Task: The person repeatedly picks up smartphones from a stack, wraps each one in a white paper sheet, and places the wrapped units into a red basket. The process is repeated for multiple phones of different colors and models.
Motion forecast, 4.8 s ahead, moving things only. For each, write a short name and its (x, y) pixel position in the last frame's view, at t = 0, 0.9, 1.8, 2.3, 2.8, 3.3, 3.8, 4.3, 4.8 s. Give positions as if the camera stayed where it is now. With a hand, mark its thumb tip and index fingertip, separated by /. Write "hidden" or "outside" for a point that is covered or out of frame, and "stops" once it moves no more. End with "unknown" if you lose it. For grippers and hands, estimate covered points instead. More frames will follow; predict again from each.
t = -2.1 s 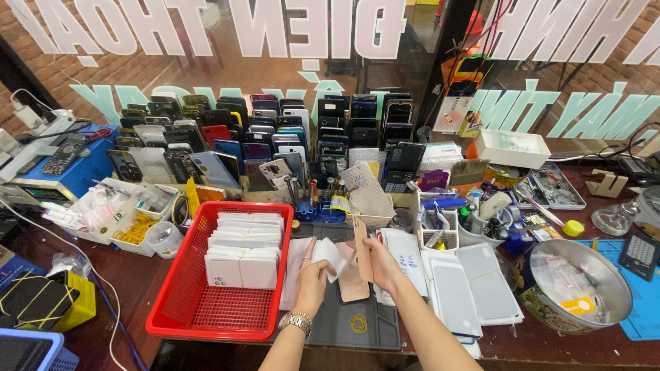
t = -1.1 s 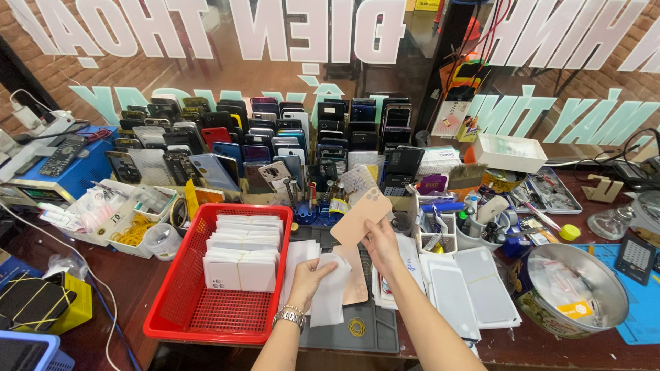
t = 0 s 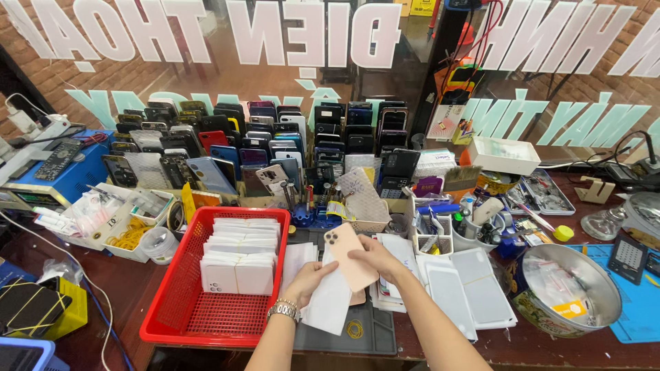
gold phone back panel: (351, 257) (343, 238) hidden hidden hidden hidden hidden hidden hidden
white paper sleeve: (328, 300) (330, 286) (312, 283) (305, 283) (308, 304) (307, 311) (308, 326) stops
left hand: (337, 264)/(339, 274) (331, 264)/(337, 268) (309, 274)/(284, 250) (299, 285)/(290, 270) (294, 287)/(287, 282) (297, 300)/(282, 266) (320, 293)/(314, 274) (322, 293)/(321, 289) (309, 297)/(299, 276)
right hand: (350, 255)/(348, 247) (349, 235)/(350, 219) (319, 286)/(322, 277) (317, 286)/(328, 280) (320, 290)/(321, 294) (324, 290)/(333, 291) (344, 274)/(359, 258) (347, 279)/(361, 259) (311, 294)/(328, 283)

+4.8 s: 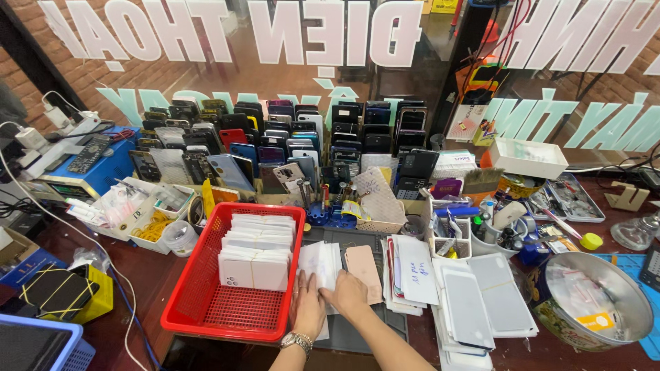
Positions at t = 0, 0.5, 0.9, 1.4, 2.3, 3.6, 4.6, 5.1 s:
gold phone back panel: (363, 273) (363, 273) (363, 273) (363, 273) (361, 274) (350, 260) (370, 221) (371, 216)
white paper sleeve with blue handwriting: (320, 268) (326, 266) (339, 244) (347, 255) (325, 269) (333, 277) (343, 268) (342, 272)
left hand: (322, 294)/(312, 274) (313, 296)/(307, 273) (328, 275)/(311, 245) (307, 250)/(335, 254) (321, 255)/(320, 260) (326, 251)/(327, 249) (347, 262)/(349, 261) (350, 265)/(352, 268)
right hand: (323, 292)/(341, 281) (344, 270)/(349, 269) (361, 251)/(363, 245) (375, 245)/(372, 247) (357, 268)/(373, 256) (359, 250)/(356, 244) (383, 214)/(380, 209) (387, 205)/(381, 202)

